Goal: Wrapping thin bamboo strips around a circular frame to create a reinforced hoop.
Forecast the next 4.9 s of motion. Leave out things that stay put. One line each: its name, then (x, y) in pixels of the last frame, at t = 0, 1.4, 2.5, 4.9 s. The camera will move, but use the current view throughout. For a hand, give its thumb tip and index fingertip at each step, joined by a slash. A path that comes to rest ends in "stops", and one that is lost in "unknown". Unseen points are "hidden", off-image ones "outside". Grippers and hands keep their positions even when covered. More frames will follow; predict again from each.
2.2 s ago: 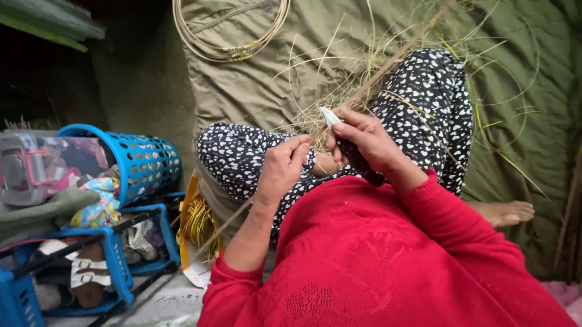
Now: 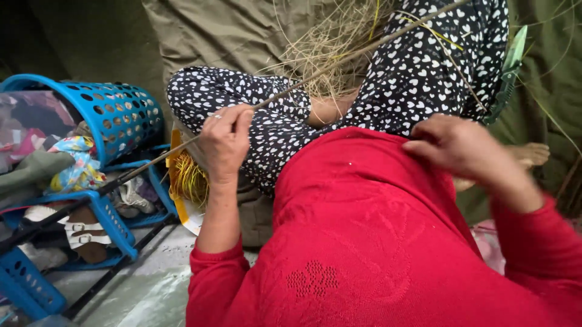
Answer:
long thin bamboo strip: (250, 110) (351, 125) (316, 115) (197, 177)
left hand: (251, 112)/(254, 109) (338, 120)/(332, 118) (242, 122)/(269, 115) unknown
right hand: (419, 148)/(416, 143) (371, 127)/(370, 118) (347, 120)/(350, 131) (360, 114)/(358, 125)

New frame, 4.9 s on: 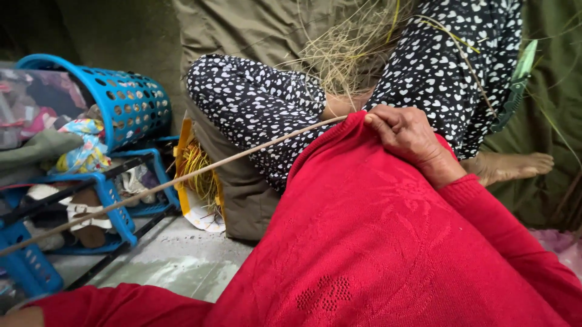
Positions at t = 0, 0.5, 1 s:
long thin bamboo strip: (205, 170) (151, 136) (66, 98)
right hand: (370, 116)/(367, 127) (380, 113)/(375, 120) (385, 125)/(391, 117)

